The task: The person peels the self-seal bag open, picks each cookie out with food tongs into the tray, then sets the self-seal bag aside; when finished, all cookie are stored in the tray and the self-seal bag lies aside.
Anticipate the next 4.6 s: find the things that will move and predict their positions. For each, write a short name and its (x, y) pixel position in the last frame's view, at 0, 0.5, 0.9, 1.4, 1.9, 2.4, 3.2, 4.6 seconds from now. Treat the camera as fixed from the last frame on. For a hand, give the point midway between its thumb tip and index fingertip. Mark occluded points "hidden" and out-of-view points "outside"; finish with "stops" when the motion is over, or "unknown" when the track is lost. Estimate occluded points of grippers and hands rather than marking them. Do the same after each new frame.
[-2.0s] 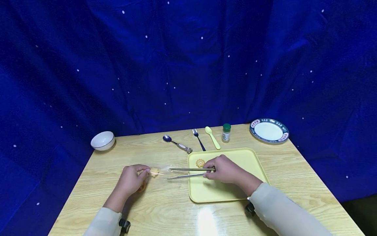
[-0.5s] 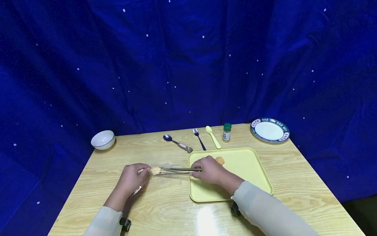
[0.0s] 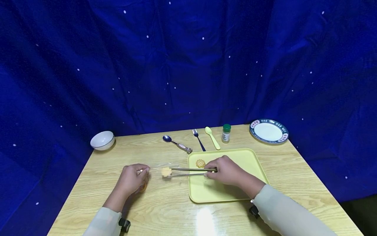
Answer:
metal food tongs: (192, 172) (226, 167) (254, 165) (267, 169) (267, 169) (254, 167) (190, 176) (168, 180)
flower-shaped cookie: (166, 172) (197, 163) (226, 159) (238, 161) stops
right hand: (206, 171) (238, 169) (266, 167) (278, 171) (280, 170) (266, 169) (204, 175) (182, 177)

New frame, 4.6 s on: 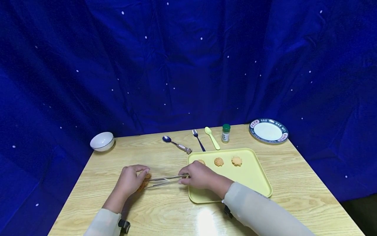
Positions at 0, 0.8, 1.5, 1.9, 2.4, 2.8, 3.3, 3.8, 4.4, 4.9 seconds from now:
metal food tongs: (168, 180) (166, 180) (162, 180) (164, 181) (181, 177) (202, 172) (227, 175) (230, 177) (222, 173) (196, 176)
pretzel-shaped cookie: hidden hidden hidden hidden (155, 182) (173, 174) (198, 175) (201, 177) stops
right hand: (181, 177) (180, 176) (176, 176) (178, 177) (197, 175) (216, 172) (241, 175) (244, 176) (235, 173) (210, 175)

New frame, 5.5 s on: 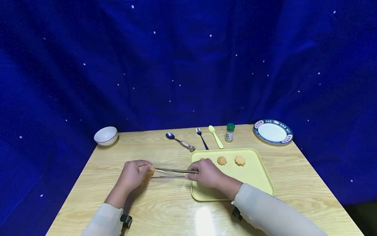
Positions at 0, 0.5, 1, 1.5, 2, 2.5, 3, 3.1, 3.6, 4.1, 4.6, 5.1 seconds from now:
metal food tongs: (174, 174) (171, 172) (171, 171) (194, 170) (229, 166) (248, 176) (252, 178) (252, 178) (253, 177) (247, 172) (216, 170) (193, 170)
round patterned cookie: (151, 172) (151, 172) (150, 171) (171, 169) (201, 161) (219, 173) (223, 176) stops
right hand: (189, 173) (184, 171) (185, 171) (209, 170) (242, 167) (261, 177) (264, 178) (265, 177) (266, 177) (259, 172) (230, 170) (207, 171)

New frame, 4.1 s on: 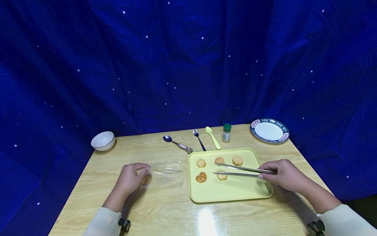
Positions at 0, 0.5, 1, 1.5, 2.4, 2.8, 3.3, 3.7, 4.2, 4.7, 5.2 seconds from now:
metal food tongs: (244, 172) (213, 170) (190, 172) (179, 173) (171, 176) (175, 177) (209, 173) (243, 175) (264, 178) (269, 179) (271, 178)
plain oval cookie: (146, 180) (146, 180) (146, 180) (146, 180) (148, 179) (153, 181) (183, 174) (215, 173) (235, 174) (239, 174) (239, 174)
right hand: (257, 171) (227, 170) (205, 172) (194, 172) (183, 174) (190, 174) (224, 173) (256, 174) (278, 178) (281, 180) (283, 178)

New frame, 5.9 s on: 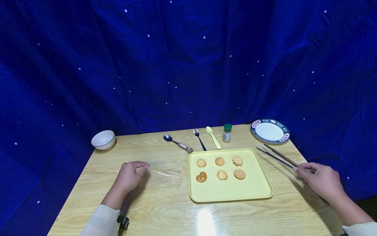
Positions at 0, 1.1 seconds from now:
right hand: (293, 166) (292, 176)

